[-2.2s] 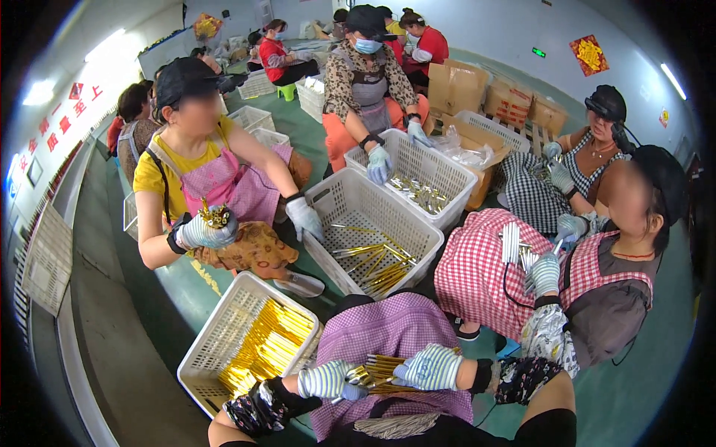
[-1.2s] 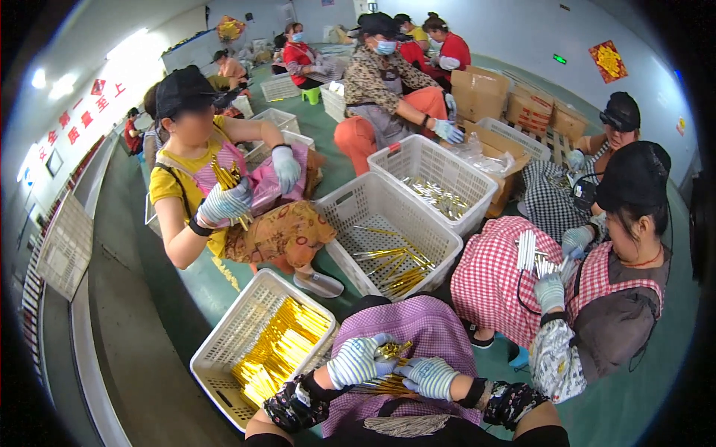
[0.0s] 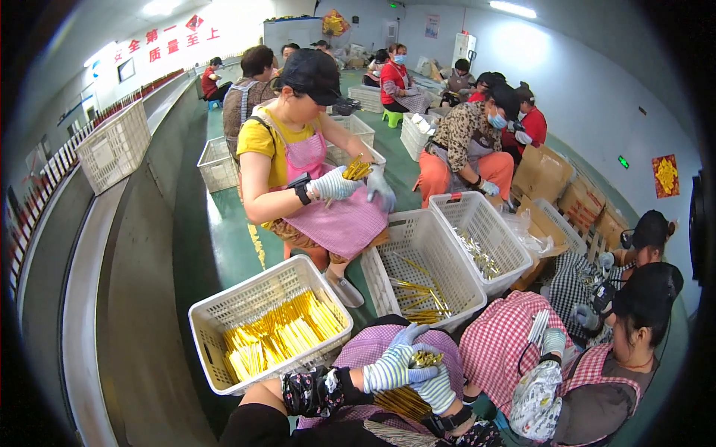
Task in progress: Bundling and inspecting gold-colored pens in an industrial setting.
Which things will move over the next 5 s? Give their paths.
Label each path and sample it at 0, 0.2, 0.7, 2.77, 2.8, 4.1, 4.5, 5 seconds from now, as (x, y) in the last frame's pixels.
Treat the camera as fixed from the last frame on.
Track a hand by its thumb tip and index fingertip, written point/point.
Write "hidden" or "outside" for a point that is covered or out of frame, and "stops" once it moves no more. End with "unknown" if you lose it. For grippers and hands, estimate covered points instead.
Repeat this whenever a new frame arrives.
small bunch of gold pens: (425, 359) (424, 358) (447, 349) (417, 360) stops
left hand: (432, 371)/(435, 343) (430, 371)/(434, 346) (399, 391)/(409, 367) (384, 390)/(399, 382) (384, 390)/(400, 383) (380, 394)/(404, 381) (380, 393)/(401, 381) (373, 389)/(394, 382)
right hand: (400, 375)/(402, 358) (402, 371)/(402, 356) (429, 359)/(432, 355) (403, 371)/(401, 367) (403, 371)/(401, 367) (402, 371)/(401, 367) (404, 371)/(400, 367) (405, 367)/(399, 360)

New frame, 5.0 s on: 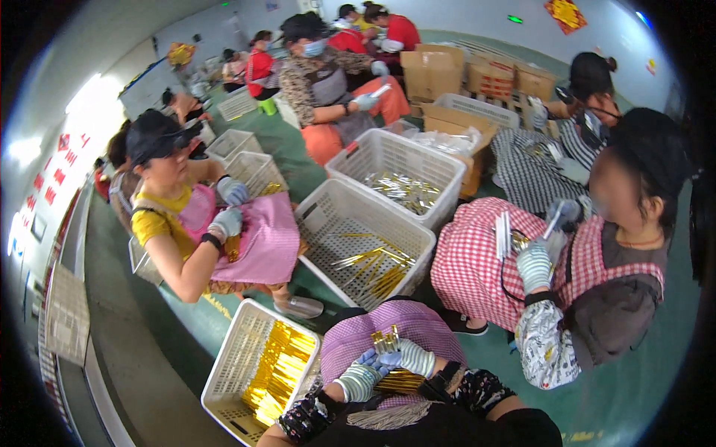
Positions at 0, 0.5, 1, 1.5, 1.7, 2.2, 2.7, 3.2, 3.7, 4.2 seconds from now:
small bunch of gold pens: (386, 341) (383, 341) (386, 340) (384, 340) (382, 342) (380, 343) (382, 340) (384, 339) (406, 315) (424, 293)
left hand: (375, 382)/(390, 365) (374, 384)/(389, 366) (377, 382)/(392, 364) (376, 384)/(390, 365) (373, 385)/(388, 366) (369, 386)/(382, 367) (374, 387)/(386, 364) (374, 381)/(387, 361) (381, 390)/(397, 359) (383, 396)/(401, 363)
right hand: (381, 358)/(372, 353) (378, 362)/(368, 357) (380, 360)/(367, 358) (379, 359)/(371, 354) (377, 364)/(367, 360) (365, 357)/(356, 351) (374, 357)/(365, 349) (380, 358)/(373, 351) (400, 329)/(393, 325) (414, 306)/(410, 305)

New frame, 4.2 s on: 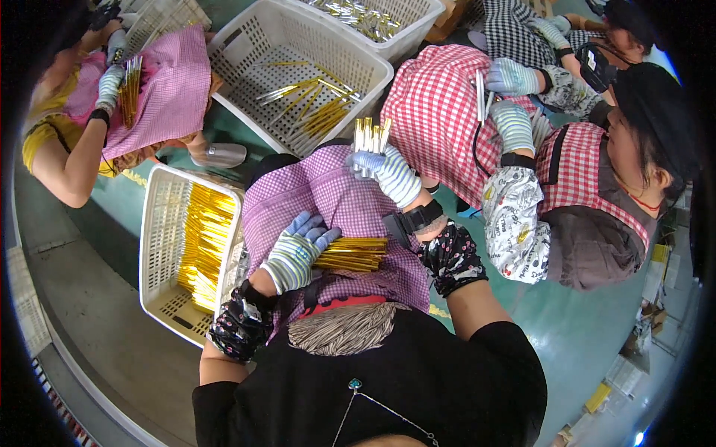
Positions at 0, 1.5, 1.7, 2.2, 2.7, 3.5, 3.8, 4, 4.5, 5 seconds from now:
large bundle of gold pens: (351, 254) (318, 253) (317, 253) (316, 255) (321, 257) (323, 255) (323, 252) (319, 252) (323, 251) (316, 257)
small bunch of gold pens: (370, 139) (278, 266) (288, 271) (297, 278) (308, 286) stops
left hand: (319, 271)/(338, 229) (269, 274)/(268, 253) (282, 277)/(279, 261) (279, 281)/(278, 264) (302, 293)/(311, 288) (301, 292)/(296, 279) (299, 297)/(297, 278) (298, 289)/(296, 277) (295, 279)/(300, 265) (292, 313)/(302, 299)
right hand: (357, 155)/(350, 153) (335, 267)/(325, 245) (326, 269)/(320, 253) (310, 280)/(311, 270) (328, 285)/(334, 268) (329, 281)/(341, 270) (328, 282)/(338, 270) (329, 275)/(340, 261) (339, 285)/(327, 271) (331, 276)/(338, 259)

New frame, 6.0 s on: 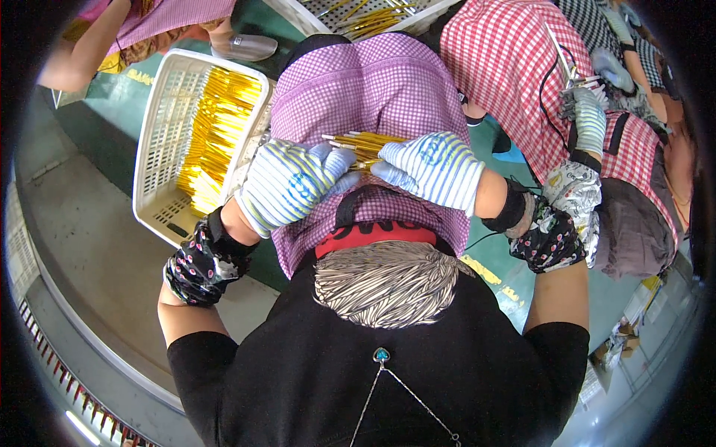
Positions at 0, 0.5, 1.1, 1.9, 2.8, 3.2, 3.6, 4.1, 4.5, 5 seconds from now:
large bundle of gold pens: (371, 149) (370, 152) (364, 156) (376, 143) (360, 150) (363, 152) (419, 122) (456, 101) (399, 160) (400, 140)
small bunch of gold pens: (336, 186) (332, 188) (327, 186) (319, 183) (277, 125) (316, 82) (375, 2) hidden hidden hidden
left hand: (351, 179)/(340, 157) (328, 203)/(322, 184) (310, 177)/(308, 167) (285, 177)/(300, 162) (292, 143)/(295, 143) (330, 99)/(333, 95) (389, 19)/(381, 22) outside (384, 47)/(430, 93) (371, 102)/(354, 49)
right hand: (377, 169)/(393, 161) (386, 178)/(402, 169) (384, 160)/(375, 134) (343, 186)/(335, 170) (373, 165)/(369, 120) (367, 154)/(351, 120) (397, 127)/(397, 82) (450, 88)/(434, 63) (394, 152)/(356, 135) (392, 139)/(376, 123)

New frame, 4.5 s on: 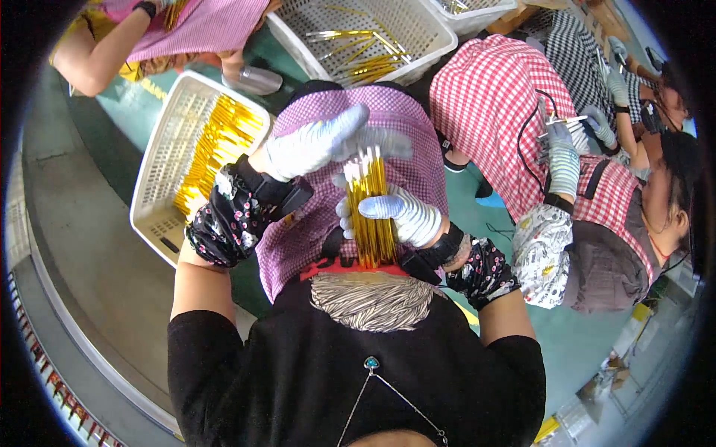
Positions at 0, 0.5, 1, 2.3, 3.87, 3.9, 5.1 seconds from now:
large bundle of gold pens: (371, 210) (372, 192) (301, 121) (198, 179) stops
left hand: (360, 109)/(404, 149) (346, 159)/(338, 105) (321, 172)/(274, 103) (212, 177)/(207, 182) (207, 178)/(204, 182) (204, 179)/(198, 182) (199, 171)/(198, 169)
right hand: (365, 204)/(336, 183) (364, 192)/(353, 175) (280, 133)/(289, 105) (296, 122)/(298, 113) (305, 120)/(302, 122) stops

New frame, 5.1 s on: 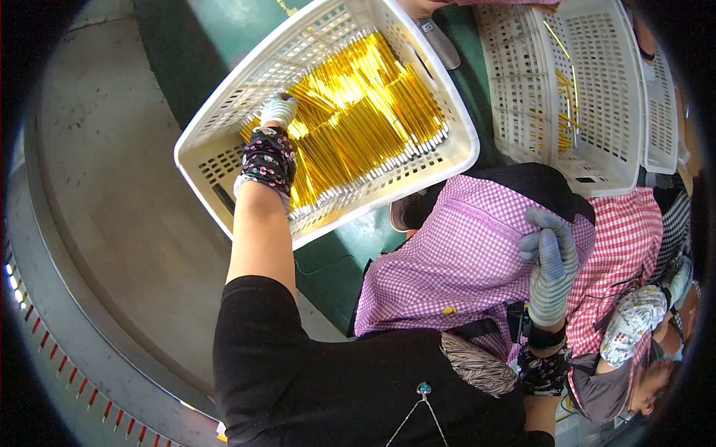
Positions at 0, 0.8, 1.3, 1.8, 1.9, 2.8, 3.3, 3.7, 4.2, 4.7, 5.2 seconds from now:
left hand: (295, 97)/(292, 92) (333, 80)/(325, 53) (344, 77)/(333, 57) (302, 94)/(307, 89) (285, 91)/(289, 85) (383, 86)/(383, 81) (415, 81)/(402, 68) (290, 98)/(296, 102) (314, 110)/(310, 108) (275, 147)/(272, 150) (287, 129)/(285, 125)
right hand: (549, 232)/(536, 215) (548, 234)/(536, 218) (550, 232)/(537, 220) (551, 234)/(536, 221) (550, 234)/(535, 221) (549, 234)/(536, 222) (545, 238)/(532, 225) (552, 244)/(539, 227) (551, 242)/(540, 223) (559, 241)/(550, 220) (560, 241)/(550, 222)

